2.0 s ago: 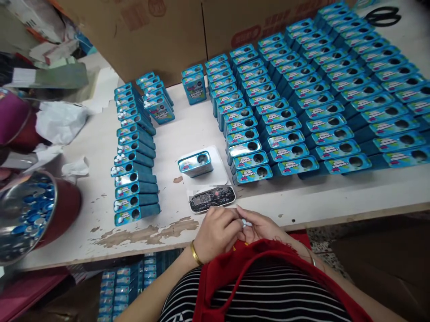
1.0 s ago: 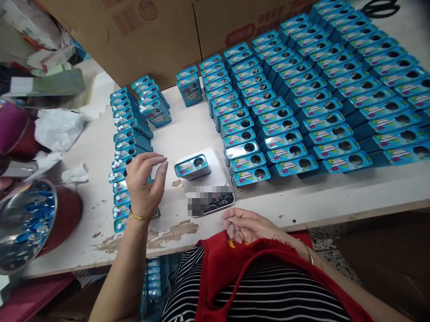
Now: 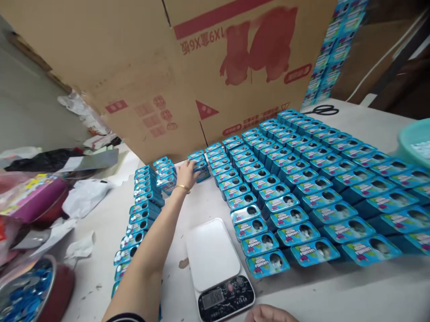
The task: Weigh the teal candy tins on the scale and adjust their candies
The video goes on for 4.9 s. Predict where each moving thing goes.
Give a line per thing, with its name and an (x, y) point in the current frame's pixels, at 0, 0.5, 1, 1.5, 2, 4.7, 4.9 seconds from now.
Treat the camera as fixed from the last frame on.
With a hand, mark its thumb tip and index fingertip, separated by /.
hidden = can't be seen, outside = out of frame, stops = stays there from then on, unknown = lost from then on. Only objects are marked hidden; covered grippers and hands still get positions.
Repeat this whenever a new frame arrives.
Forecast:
teal candy tin: (168, 183) (173, 187) (217, 248) (210, 249) stops
handful of white candies: hidden hidden hidden hidden hidden (292, 211) (221, 242)
left hand: (198, 172)/(196, 164) (174, 191)/(175, 190) (220, 256)/(215, 253) outside (243, 304)/(249, 301) (199, 318)/(198, 297) outside/(194, 308)

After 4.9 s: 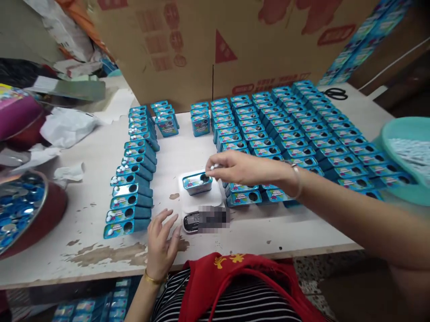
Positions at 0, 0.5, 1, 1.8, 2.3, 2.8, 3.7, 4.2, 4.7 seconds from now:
teal candy tin: (198, 182) (198, 182) (198, 182) (198, 182) (198, 150) (202, 129) stops
teal candy tin: (167, 125) (167, 125) (167, 125) (167, 125) (167, 125) (163, 123) (203, 180) (199, 183) (199, 183)
handful of white candies: (214, 167) (222, 171) (229, 174) (206, 172) (227, 162) (255, 178) (251, 233) (243, 246) hidden
left hand: (177, 227)/(179, 217) (177, 227)/(180, 218) (175, 224)/(176, 214) (200, 192)/(198, 176) (200, 155)/(198, 145) (182, 117)/(179, 110) (207, 184)/(205, 179) (242, 251)/(245, 243) (230, 237)/(232, 234)
right hand: (207, 175)/(209, 179) (203, 179)/(201, 182) (226, 167)/(225, 168) (205, 169)/(200, 170) (222, 158)/(217, 159) (252, 171)/(242, 175) (248, 224)/(241, 221) (243, 226)/(227, 229) (231, 220)/(219, 221)

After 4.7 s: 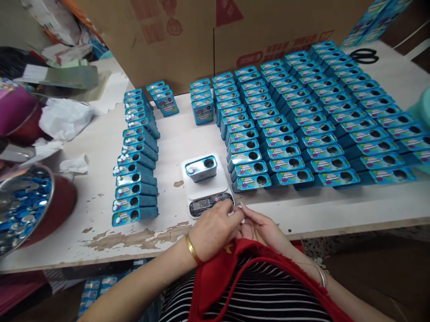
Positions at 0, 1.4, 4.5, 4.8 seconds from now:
left hand: (236, 221)/(238, 219) (238, 230)/(245, 229) (173, 180)/(175, 169) (171, 193)/(174, 182)
right hand: (236, 205)/(224, 206) (243, 213)/(236, 219) (292, 117)/(284, 118) (209, 166)/(204, 166)

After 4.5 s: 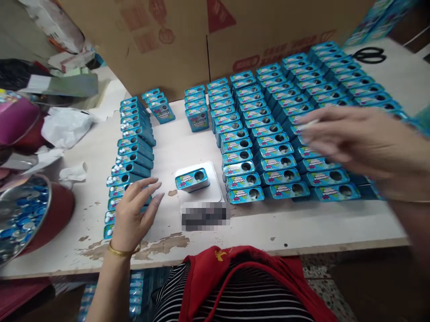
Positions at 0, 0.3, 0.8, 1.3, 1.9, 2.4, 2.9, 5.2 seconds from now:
teal candy tin: (192, 181) (192, 181) (192, 181) (192, 181) (193, 182) (194, 123) stops
left hand: (161, 197)/(163, 186) (160, 210)/(163, 199) (160, 209)/(163, 199) (161, 207)/(165, 197) (190, 192)/(186, 170) (189, 122)/(187, 111) (158, 113)/(159, 114) unknown
right hand: (280, 137)/(273, 137) (197, 184)/(193, 183) (200, 180)/(195, 185) (201, 181)/(194, 184) (213, 207)/(214, 212) (241, 217)/(237, 222) unknown

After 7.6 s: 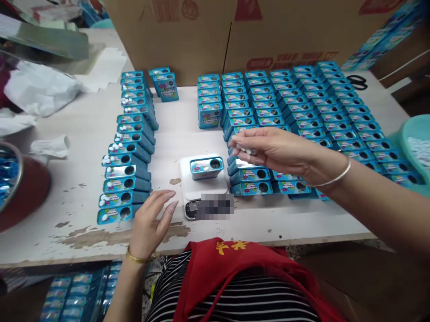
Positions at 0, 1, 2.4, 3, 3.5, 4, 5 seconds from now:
teal candy tin: (206, 167) (205, 166) (209, 173) (204, 173) (207, 168) (207, 168) (202, 153)
handful of white candies: (245, 149) (232, 178) (230, 193) (230, 195) (239, 220) (249, 245) (243, 232)
left hand: (174, 204)/(178, 196) (203, 174)/(201, 164) (201, 184)/(217, 178) (203, 179)/(201, 167) (218, 202)/(218, 187) (247, 236)/(248, 234) (208, 156)/(207, 141)
right hand: (232, 142)/(231, 149) (223, 170)/(222, 178) (230, 171)/(224, 178) (229, 179)/(222, 185) (236, 200)/(230, 219) (246, 222)/(241, 240) (241, 213)/(227, 224)

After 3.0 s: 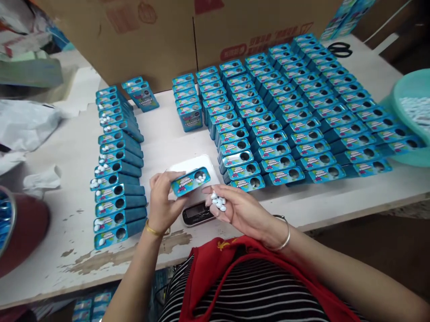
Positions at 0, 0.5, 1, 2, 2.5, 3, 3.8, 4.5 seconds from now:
teal candy tin: (191, 182) (194, 176) (194, 176) (188, 160) (188, 126) stops
teal candy tin: (143, 97) (143, 97) (143, 97) (143, 97) (143, 97) (141, 101) (193, 181) (193, 181)
handful of white candies: (218, 202) (232, 226) (248, 248) (241, 235) hidden hidden (251, 248) (248, 248)
left hand: (191, 189)/(186, 177) (209, 210)/(204, 196) (244, 239)/(245, 237) (192, 163)/(189, 149) (162, 99)/(156, 89) (144, 104)/(141, 108) (250, 253)/(253, 238) (247, 257)/(244, 252)
right hand: (214, 186)/(209, 193) (225, 205)/(224, 224) (242, 224)/(240, 243) (235, 217)/(225, 228) unknown

